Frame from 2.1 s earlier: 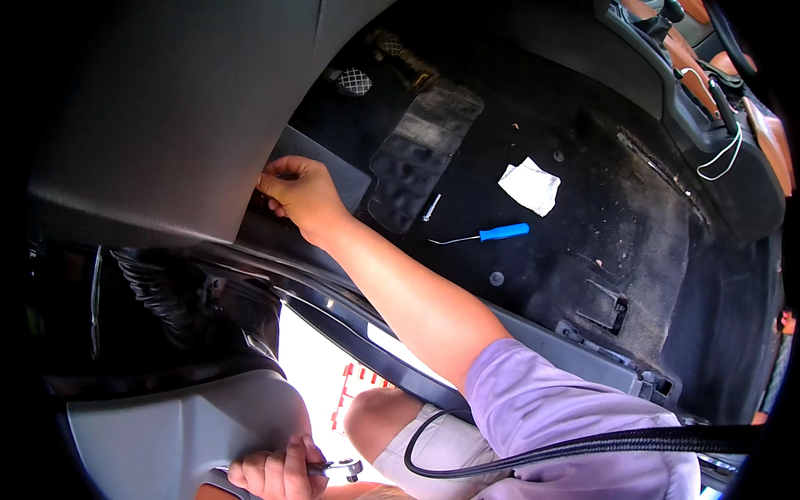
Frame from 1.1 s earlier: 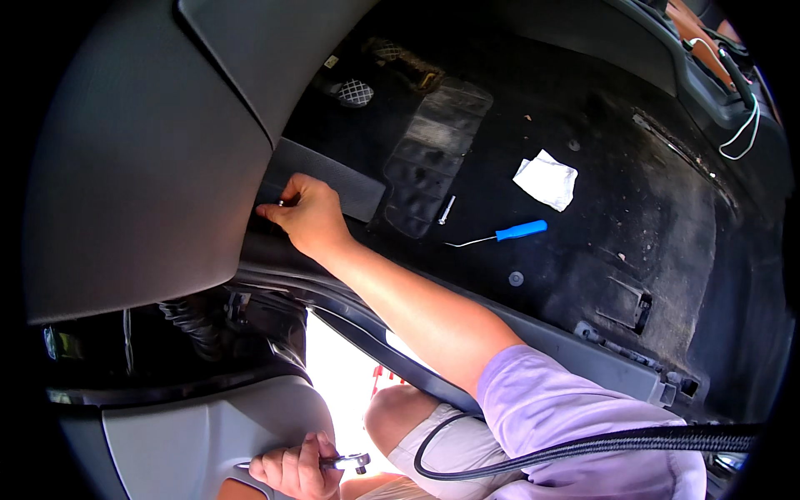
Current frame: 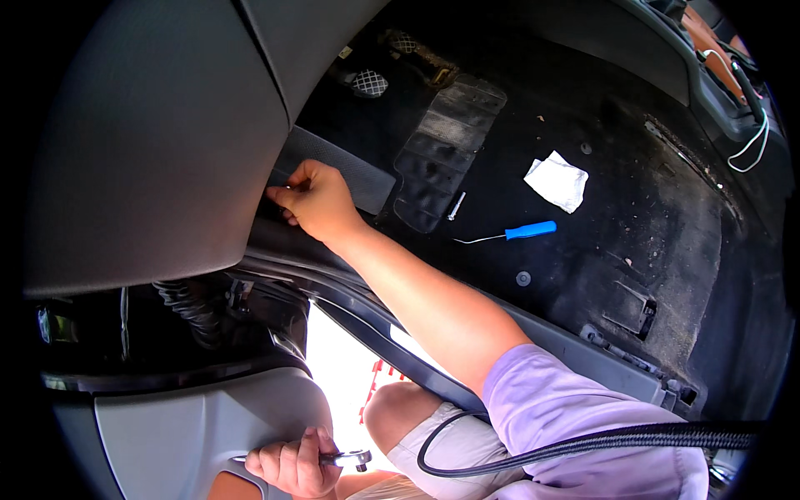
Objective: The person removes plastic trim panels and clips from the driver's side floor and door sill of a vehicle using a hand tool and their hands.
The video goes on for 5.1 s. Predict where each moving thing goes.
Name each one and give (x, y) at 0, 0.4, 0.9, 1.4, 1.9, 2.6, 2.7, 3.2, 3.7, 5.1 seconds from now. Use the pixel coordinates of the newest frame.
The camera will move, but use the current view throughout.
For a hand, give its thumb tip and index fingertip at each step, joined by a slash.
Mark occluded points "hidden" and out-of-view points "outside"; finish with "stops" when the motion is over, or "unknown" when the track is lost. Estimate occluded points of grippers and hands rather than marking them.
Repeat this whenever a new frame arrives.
small chrome socket bit: (289, 187) hidden hidden hidden (288, 189) (283, 203) (284, 200) (287, 187) hidden (296, 189)
right hand: (271, 190)/(288, 196) (274, 193)/(275, 193) (276, 190)/(274, 188) (274, 188)/(291, 188) (271, 196)/(294, 190) (276, 184)/(279, 186) (274, 187)/(281, 191) (279, 192)/(274, 184) (286, 180)/(285, 191) (286, 187)/(281, 186)

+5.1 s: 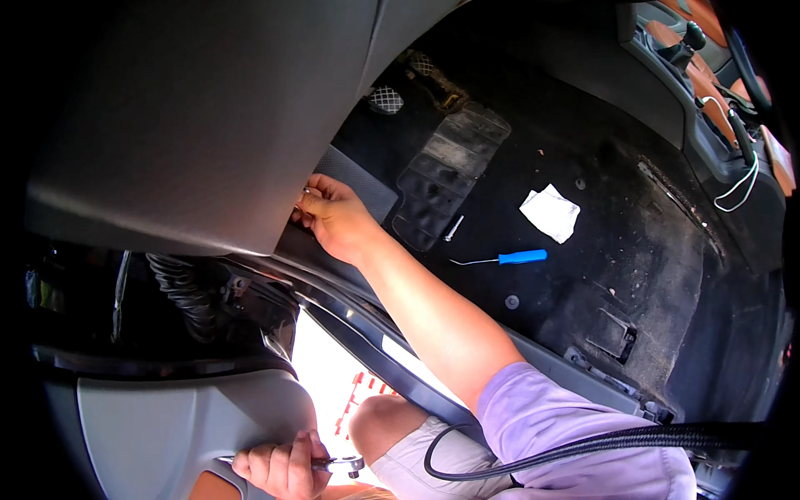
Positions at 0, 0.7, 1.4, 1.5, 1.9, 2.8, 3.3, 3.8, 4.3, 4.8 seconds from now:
chrome ratchet wrench: (315, 464) (314, 464) (313, 465) (313, 465) (315, 463) (307, 447) outside (289, 479) hidden hidden
blue-handled pick tool: (505, 259) (505, 259) (505, 259) (505, 259) (505, 259) (505, 259) (505, 259) (505, 259) (505, 259) (455, 329)
long silver bolt: (454, 227) (454, 227) (454, 227) (454, 227) (454, 227) (454, 227) (454, 227) (454, 227) (454, 227) (473, 208)
small chrome socket bit: (305, 192) (302, 199) (309, 200) (308, 200) (308, 199) (286, 380) (291, 476) hidden hidden hidden
left hand: (305, 434)/(299, 441) (311, 431)/(304, 439) (312, 433)/(299, 436) (307, 433)/(298, 439) (304, 434)/(298, 441) (343, 437)/(333, 430) outside (289, 491)/(288, 486) (281, 479)/(291, 479) (290, 478)/(295, 472)
right hand: (296, 189)/(290, 187) (282, 211)/(286, 206) (281, 215)/(290, 207) (281, 212)/(290, 206) (282, 211)/(291, 203) (321, 275)/(346, 268) (287, 485)/(301, 482) (533, 314)/(546, 300) (500, 260)/(468, 225) (485, 209)/(483, 199)

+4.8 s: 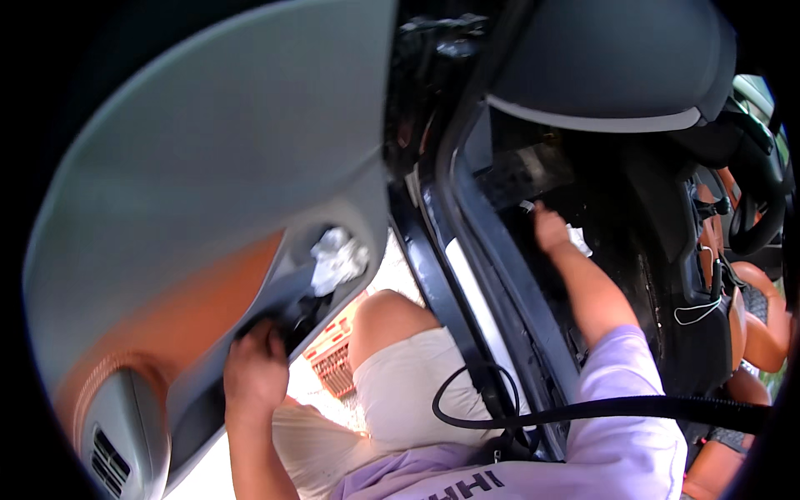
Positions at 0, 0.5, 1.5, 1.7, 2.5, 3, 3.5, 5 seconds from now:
blue-handled pick tool: (482, 273) (417, 303) hidden hidden hidden hidden hidden hidden
long silver bolt: (528, 205) (399, 253) hidden hidden hidden hidden hidden hidden
long dark plastic sill trim panel: (528, 294) (528, 294) (517, 271) (523, 255) (539, 266) (544, 264) (563, 244) (503, 261)
left hand: (270, 334)/(273, 332) (277, 329)/(278, 341) (279, 320)/(278, 325) (269, 320)/(269, 322) (249, 334)/(252, 338) (244, 337)/(245, 329) (236, 343)/(233, 322) (485, 147)/(462, 132)
right hand: (532, 212)/(532, 206) (380, 259)/(387, 269) (497, 284)/(524, 251) (514, 276)/(531, 247) (531, 294)/(547, 270) (540, 290)/(552, 263) (558, 269)/(569, 243) (533, 304)/(523, 308)

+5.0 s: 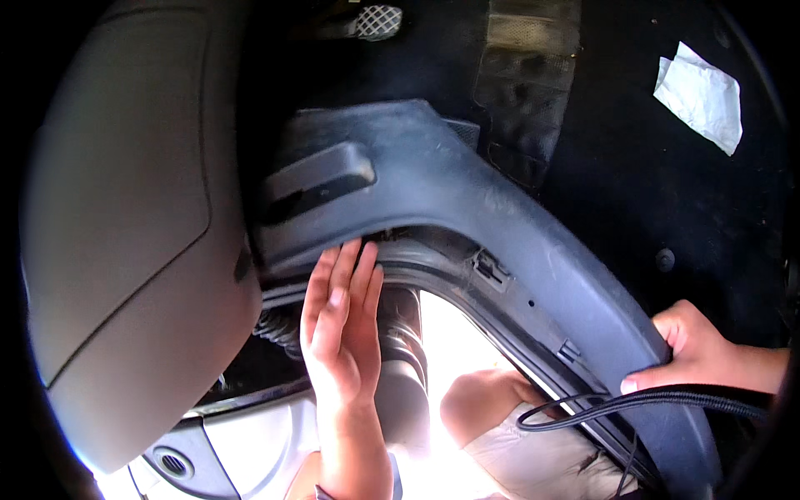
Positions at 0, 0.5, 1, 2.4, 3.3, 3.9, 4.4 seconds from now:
long dark plastic sill trim panel: (581, 287) (688, 210) (767, 279) hidden hidden hidden hidden
left hand: (329, 297)/(335, 254) (509, 343)/(468, 248) (508, 488)/(481, 463) (415, 437)/(397, 426) (416, 443)/(399, 433) (414, 446)/(397, 438) (415, 488)/(410, 490)
right hand: (619, 393)/(623, 381) (758, 394)/(775, 312) unknown

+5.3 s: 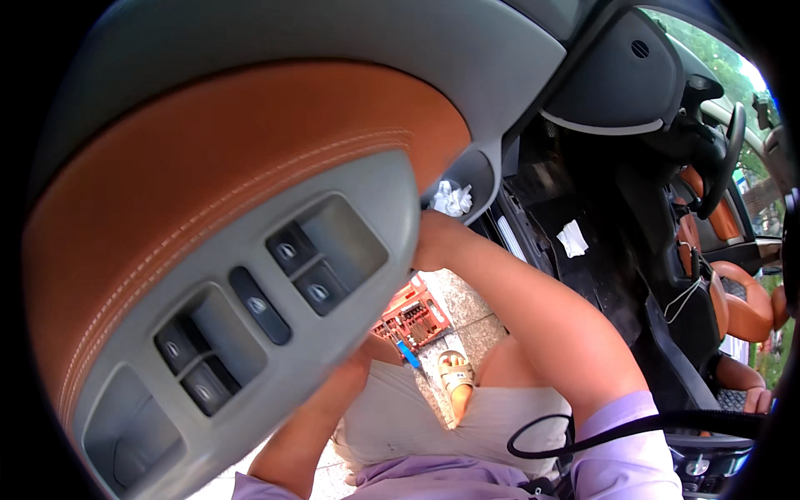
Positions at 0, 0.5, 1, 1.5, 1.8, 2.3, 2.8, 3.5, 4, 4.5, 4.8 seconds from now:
left hand: (357, 332)/(341, 334) (351, 332)/(335, 330) (339, 338)/(330, 332) (365, 327)/(340, 308) (375, 310)/(357, 296) (378, 319)/(364, 308) (378, 315)/(360, 300) (374, 293)/(345, 289) (353, 303)/(314, 294) (365, 303)/(326, 291) (367, 302)/(331, 289)
right hand: (415, 248)/(403, 244) (376, 282)/(372, 273) (361, 295)/(362, 287) (421, 229)/(416, 223) (431, 302)/(423, 306) (385, 315)/(384, 315) (383, 318)/(380, 318) (532, 175)/(527, 177) (495, 110)/(494, 109) stops

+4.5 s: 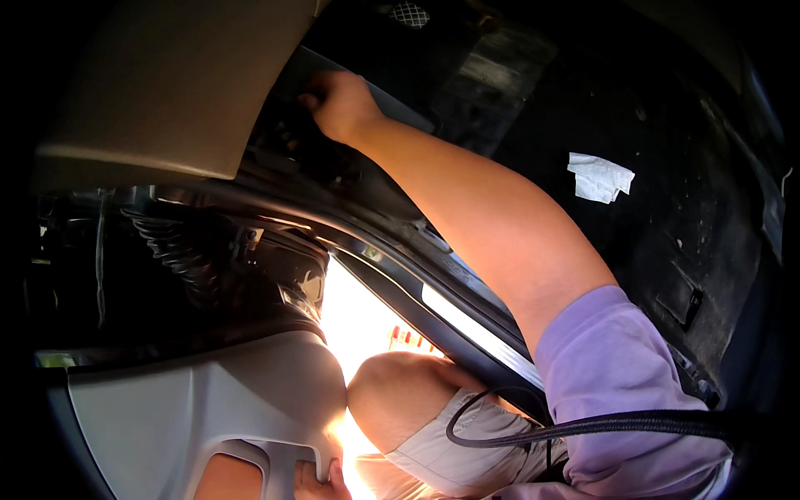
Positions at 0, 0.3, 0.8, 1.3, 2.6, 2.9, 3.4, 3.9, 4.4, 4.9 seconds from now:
left hand: (334, 462)/(309, 461) (334, 463)/(310, 459) (335, 464)/(312, 458) (335, 464)/(316, 459) (334, 466)/(318, 456) (335, 465)/(320, 459) (332, 468)/(325, 459) (305, 470)/(311, 459) (326, 468)/(320, 459) (334, 464)/(320, 463)
right hand: (304, 101)/(307, 94) (305, 102)/(310, 93) (302, 108)/(295, 100) (296, 93)/(321, 106) (297, 92)/(319, 100) (299, 111)/(313, 96) (295, 104)/(314, 96) (304, 112)/(308, 88) (312, 119)/(313, 79) (307, 117)/(309, 74)

